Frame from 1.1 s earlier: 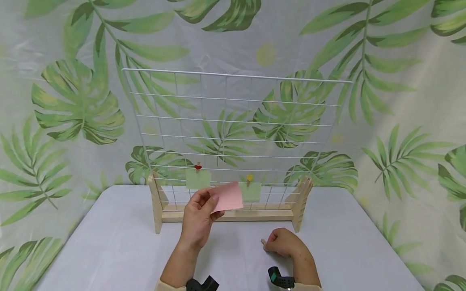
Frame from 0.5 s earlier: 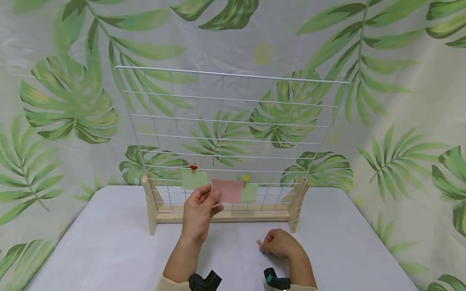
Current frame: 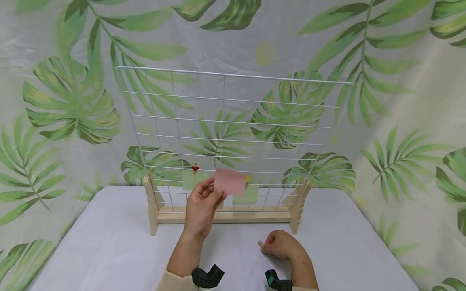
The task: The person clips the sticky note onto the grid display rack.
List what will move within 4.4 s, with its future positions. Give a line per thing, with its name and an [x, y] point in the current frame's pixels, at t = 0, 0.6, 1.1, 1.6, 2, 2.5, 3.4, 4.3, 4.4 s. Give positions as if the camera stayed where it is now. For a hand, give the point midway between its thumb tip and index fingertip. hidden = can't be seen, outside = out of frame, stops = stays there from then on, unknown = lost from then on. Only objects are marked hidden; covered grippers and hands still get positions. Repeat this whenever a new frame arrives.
pink sticky note: [230, 182] [224, 173] [228, 174] stops
small wooden clip with green decoration: [261, 244] [260, 244] [263, 229] [268, 217] [262, 214] [256, 210] [243, 164] [233, 158] [233, 158]
right hand: [268, 246] [266, 245] [266, 225] [270, 214] [265, 209] [257, 207] [247, 164] [236, 155] [237, 155]

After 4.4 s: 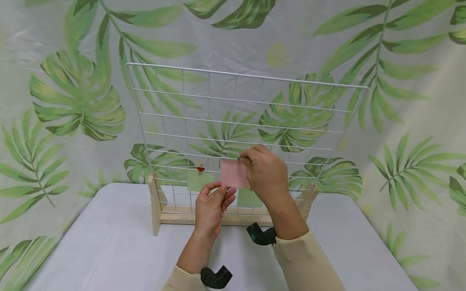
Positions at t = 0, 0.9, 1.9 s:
right hand: [245, 157] [244, 156] [275, 187]

